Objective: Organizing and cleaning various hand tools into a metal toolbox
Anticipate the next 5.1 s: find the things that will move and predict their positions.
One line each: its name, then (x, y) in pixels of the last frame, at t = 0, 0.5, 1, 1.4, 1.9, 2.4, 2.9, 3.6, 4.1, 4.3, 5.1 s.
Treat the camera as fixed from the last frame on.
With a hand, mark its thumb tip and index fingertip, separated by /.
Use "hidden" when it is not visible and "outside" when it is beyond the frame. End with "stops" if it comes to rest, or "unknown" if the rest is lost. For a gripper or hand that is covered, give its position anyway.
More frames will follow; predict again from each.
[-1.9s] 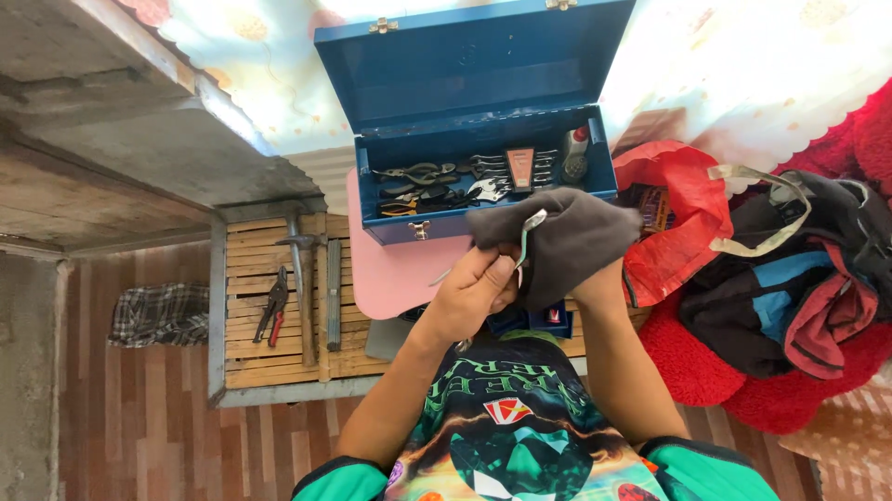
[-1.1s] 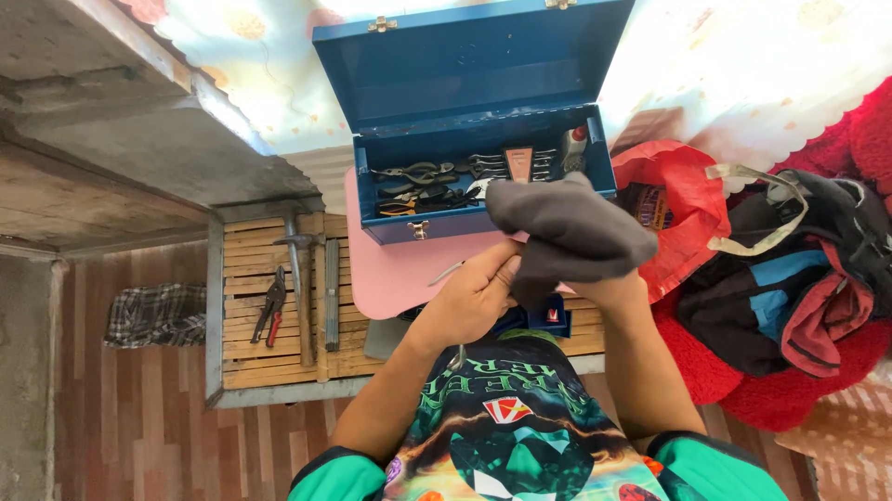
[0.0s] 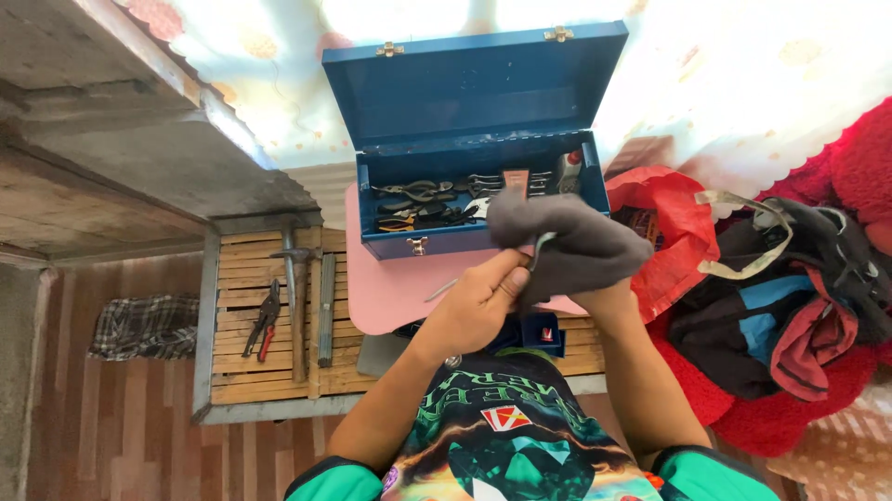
dark gray cloth: (564, 244) (545, 255) (576, 250) (560, 261) (563, 246) (562, 254) (582, 246) (547, 264) (552, 246) (542, 259) (497, 311)
silver offset ring wrench: (516, 278) (520, 265) (558, 263) (550, 250) (557, 238) (542, 265) (551, 266) (536, 235) (533, 222) (529, 224) (464, 221)
left hand: (524, 270)/(537, 266) (518, 264)/(533, 251) (534, 289)/(542, 282) (529, 285)/(541, 276) (521, 281)/(535, 280) (525, 284)/(543, 292) (546, 309)/(557, 319) (520, 274)/(534, 241) (516, 299)/(534, 279) (517, 294)/(528, 275) (465, 221)/(478, 231)
right hand: (519, 256)/(524, 219) (507, 260)/(519, 227) (546, 219)/(569, 206) (538, 238)/(553, 226) (544, 215)/(559, 194) (513, 249)/(524, 228) (509, 256)/(516, 228) (516, 281)/(528, 261) (531, 228)/(536, 222) (525, 252)/(532, 228) (492, 294)/(488, 295)

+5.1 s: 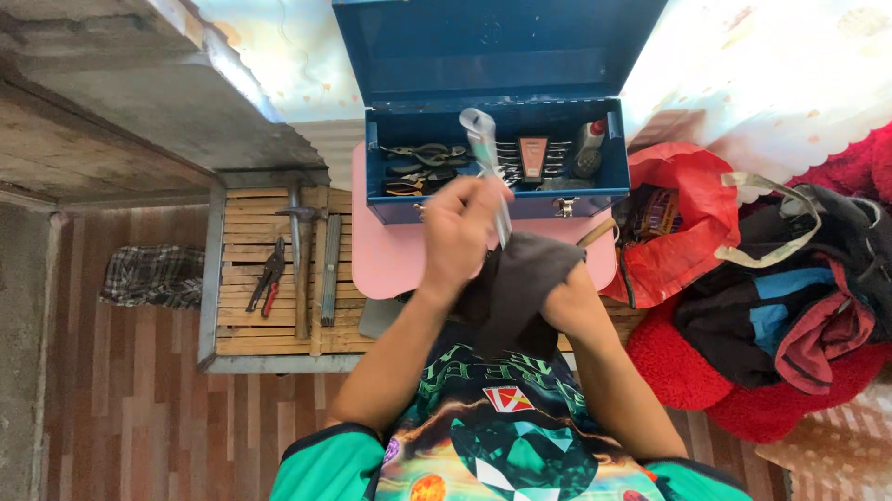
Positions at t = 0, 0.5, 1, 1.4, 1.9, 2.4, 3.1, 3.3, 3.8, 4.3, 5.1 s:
dark gray cloth: (519, 285) (525, 286) (613, 229) (585, 233) (594, 233) (631, 220) (617, 248) (626, 243) (631, 237) (622, 224) (510, 257)
silver offset ring wrench: (493, 188) (465, 188) (471, 219) (528, 221) (570, 220) (573, 226) (570, 254) (564, 261) (561, 254) (562, 243) (456, 185)
left hand: (495, 187)/(507, 200) (459, 172)/(475, 186) (487, 219)/(500, 208) (526, 225)/(546, 229) (560, 250)/(559, 217) (557, 258)/(556, 234) (556, 269)/(561, 260) (551, 266)/(550, 270) (545, 240)/(561, 256) (552, 256)/(550, 246) (456, 170)/(464, 168)
right hand: (515, 267)/(510, 268) (522, 287)/(523, 273) (565, 221)/(584, 188) (567, 214)/(590, 193) (558, 230)/(578, 211) (598, 213)/(606, 193) (575, 207)/(596, 195) (565, 218)/(586, 194) (580, 230)/(598, 197) (667, 197)/(636, 179) (502, 259)/(502, 239)

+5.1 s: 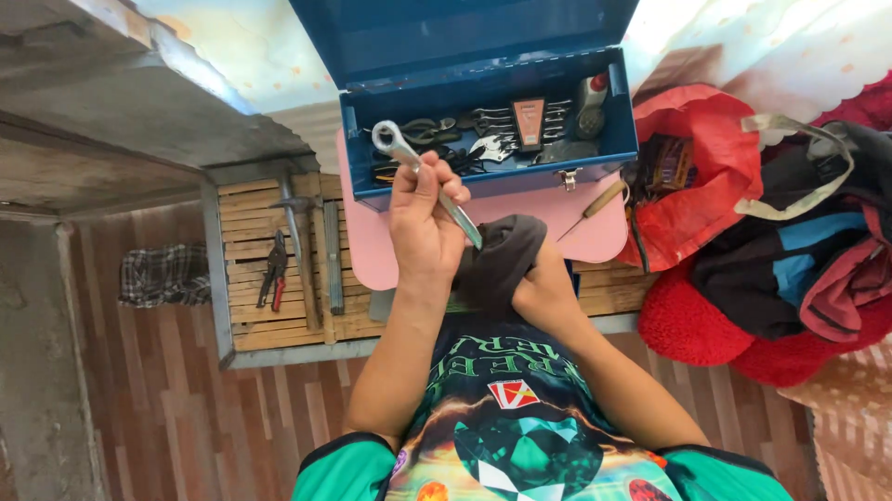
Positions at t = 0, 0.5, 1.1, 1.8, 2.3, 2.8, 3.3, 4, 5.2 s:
dark gray cloth: (502, 259) (557, 144) (537, 134) (517, 126) (471, 206) (420, 304) (436, 334) (437, 352) (526, 282)
silver offset ring wrench: (435, 188) (449, 86) (461, 160) (475, 123) hidden hidden hidden hidden hidden
gray plastic case: (383, 305) (383, 305) (383, 305) (383, 305) (383, 305) (383, 305) (370, 302) (347, 322) (496, 260)
left hand: (433, 172)/(441, 167) (456, 103)/(463, 106) (448, 162)/(458, 160) (466, 136)/(469, 125) (462, 219)/(454, 212) (405, 310)/(403, 305) (377, 327)/(351, 319) (343, 343)/(326, 332) (425, 227)/(431, 198)
right hand: (493, 261)/(491, 240) (557, 151)/(562, 124) (534, 129)/(534, 123) (510, 128)/(511, 118) (460, 204)/(458, 195) (414, 295)/(413, 290) (434, 322)/(440, 312) (434, 348)/(433, 330) (517, 261)/(506, 234)

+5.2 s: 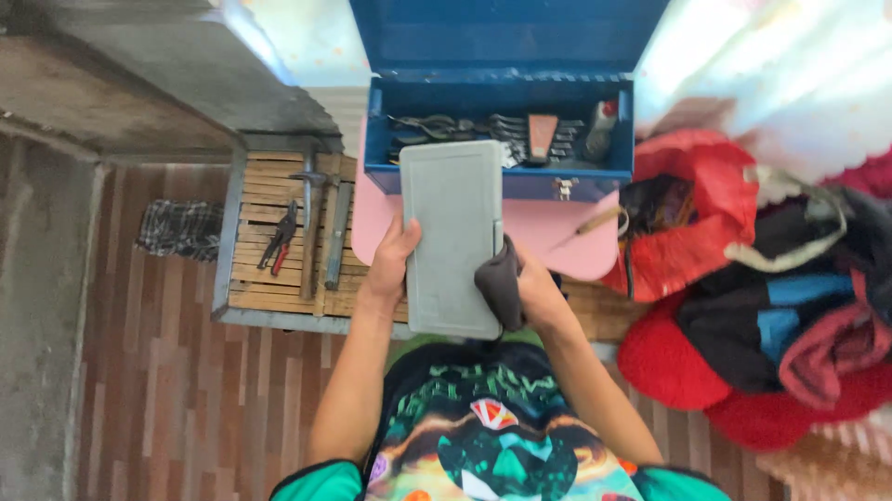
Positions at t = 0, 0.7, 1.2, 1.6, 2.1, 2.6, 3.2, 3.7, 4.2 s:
dark gray cloth: (499, 284) (569, 241) (542, 258) (540, 284) (667, 205) (617, 193) (480, 185) (535, 194) (573, 209)
gray plastic case: (453, 238) (549, 179) (493, 194) (468, 166) (496, 196) (470, 181) (495, 203) (464, 206) (502, 196)
left hand: (412, 217)/(425, 193) (463, 213)/(467, 183) (457, 206)/(481, 192) (450, 214)/(467, 180) (416, 154)/(474, 120) (427, 183)/(475, 148) (491, 216)/(465, 168) (411, 184)/(452, 152) (404, 184)/(446, 175)
right hand: (493, 262)/(488, 237) (593, 209)/(577, 201) (548, 238)/(541, 209) (553, 248)/(530, 235) (619, 173)/(610, 152) (615, 200)/(626, 143) (450, 194)/(434, 136) (564, 181)/(568, 152) (579, 202)/(572, 186)

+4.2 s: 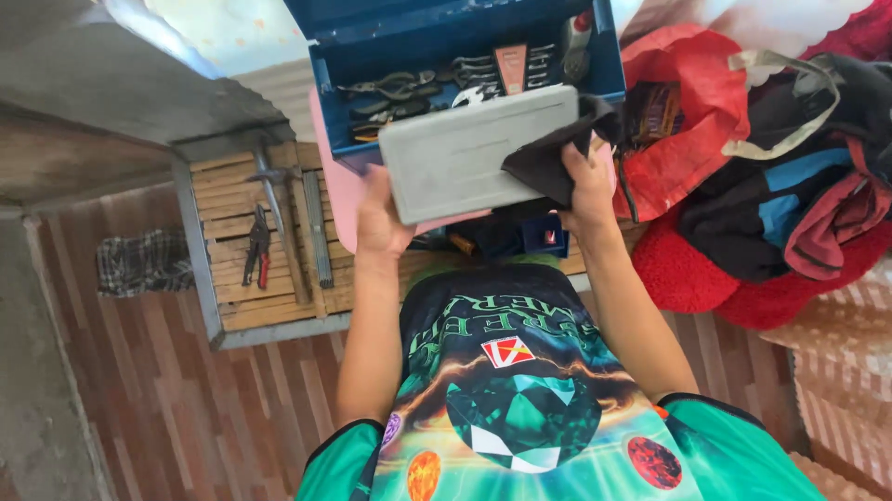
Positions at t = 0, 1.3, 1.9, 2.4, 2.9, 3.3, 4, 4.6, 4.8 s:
dark gray cloth: (560, 153) (493, 157) (518, 270) (505, 279) (503, 287) (527, 240) (558, 207) (549, 183) (542, 181)
gray plastic case: (481, 153) (397, 192) (410, 189) stops
small blue bin with red parts: hidden (445, 253) (478, 259) (476, 270) (479, 267) (488, 221) (512, 147) stops
small blue bin with a red and white item: (545, 235) (545, 235) (545, 235) (524, 236) (518, 247) (525, 194) (570, 158) (569, 147) (562, 147)
left hand: (374, 170)/(417, 147) (362, 213)/(333, 214) (467, 267)/(464, 265) (463, 279)/(460, 281) (466, 281)/(458, 280) (473, 236)/(465, 237) (498, 171)/(495, 180) (509, 208)/(508, 206) (506, 214)/(505, 214)
right hand: (566, 145)/(554, 127) (504, 154)/(507, 138) (525, 259)/(529, 252) (521, 242)/(516, 255) (522, 258)/(526, 269) (528, 208)/(531, 222) (568, 174)/(564, 188) (563, 159)/(564, 177) (554, 156)/(558, 172)

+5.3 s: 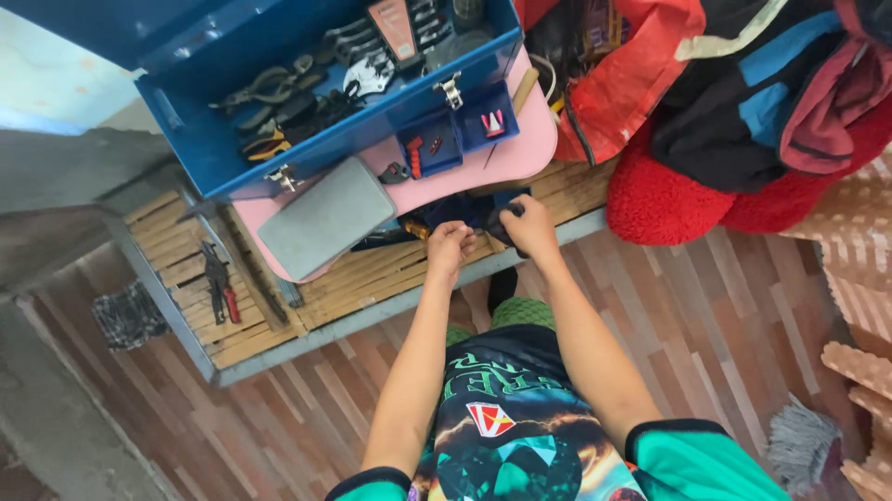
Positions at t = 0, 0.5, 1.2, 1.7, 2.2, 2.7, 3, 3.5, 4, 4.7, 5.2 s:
dark gray cloth: (507, 225) (478, 236) (483, 246) (452, 188) (467, 217) (442, 238) (475, 244) (461, 247) (520, 211) (512, 231) (411, 254)
small blue bin with a dark metal tool: (457, 212) (456, 212) (458, 217) (425, 147) (432, 141) stops
orange flashlight: (417, 228) (417, 228) (417, 228) (417, 228) (417, 228) (417, 228) (417, 228) (440, 229) (493, 134) (486, 130) (486, 130)
left hand: (463, 225)/(464, 223) (451, 240)/(446, 231) (443, 247)/(441, 231) (410, 189)/(404, 168) (416, 210)/(412, 187) (435, 256)/(434, 249) (431, 255)/(426, 244) (445, 232)/(451, 237) (504, 144)/(493, 147) (477, 191)/(470, 177) (399, 264)/(397, 258)
right hand: (503, 210)/(510, 202) (480, 234)/(476, 211) (485, 246)/(480, 228) (458, 188)/(452, 168) (468, 217)/(465, 201) (440, 247)/(448, 222) (432, 233)/(444, 217) (447, 241)/(465, 227) (512, 201)/(524, 183) (502, 221)/(507, 206) (415, 254)/(411, 234)

